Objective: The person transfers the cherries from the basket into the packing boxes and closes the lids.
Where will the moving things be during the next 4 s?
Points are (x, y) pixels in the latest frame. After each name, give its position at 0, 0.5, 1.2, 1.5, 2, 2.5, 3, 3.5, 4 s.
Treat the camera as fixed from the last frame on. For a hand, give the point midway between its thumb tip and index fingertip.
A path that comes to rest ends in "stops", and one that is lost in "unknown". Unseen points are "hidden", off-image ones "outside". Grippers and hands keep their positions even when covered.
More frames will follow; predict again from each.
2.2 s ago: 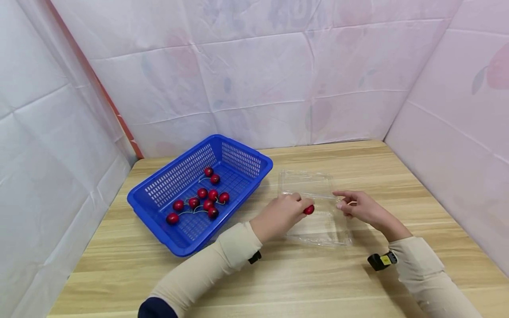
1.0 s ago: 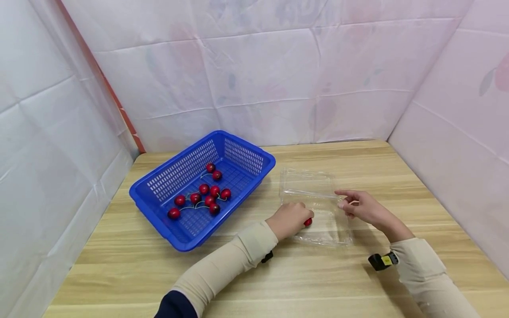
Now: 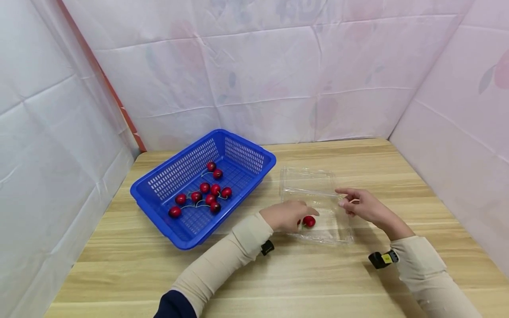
left hand: (318, 225) (316, 223) (297, 209) (287, 205) (261, 187) (230, 173) (218, 166) (214, 157) (214, 156)

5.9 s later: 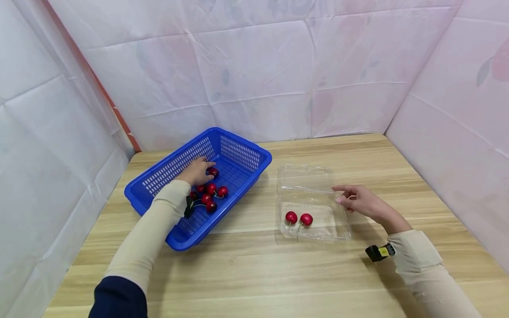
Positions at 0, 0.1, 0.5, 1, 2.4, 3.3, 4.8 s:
left hand: (220, 171) (220, 171) (222, 175) (222, 180) (223, 181) (221, 179) (223, 176)

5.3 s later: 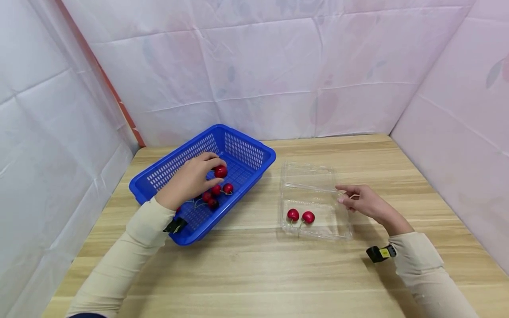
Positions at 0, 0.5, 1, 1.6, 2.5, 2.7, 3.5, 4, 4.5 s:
pair of dark red cherries: (218, 169) (225, 170) (240, 175) (257, 184) (287, 201) (295, 204) (315, 211) (318, 210) (318, 213)
left hand: (231, 176) (239, 179) (254, 185) (273, 194) (303, 213) (312, 215) (333, 222) (334, 221) (334, 226)

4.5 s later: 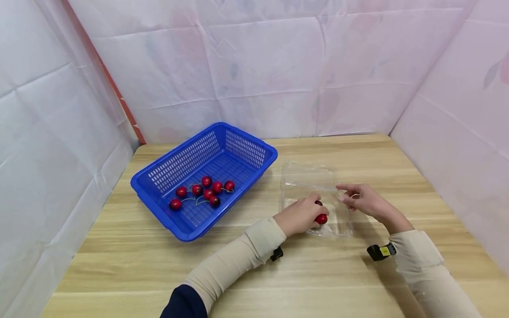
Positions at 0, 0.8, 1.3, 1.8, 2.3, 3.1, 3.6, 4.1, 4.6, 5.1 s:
pair of dark red cherries: (320, 212) (330, 220) stops
left hand: (335, 225) (332, 214) (329, 212) (333, 218) (335, 223) (300, 225) (276, 216) (249, 185) (230, 162) (229, 157)

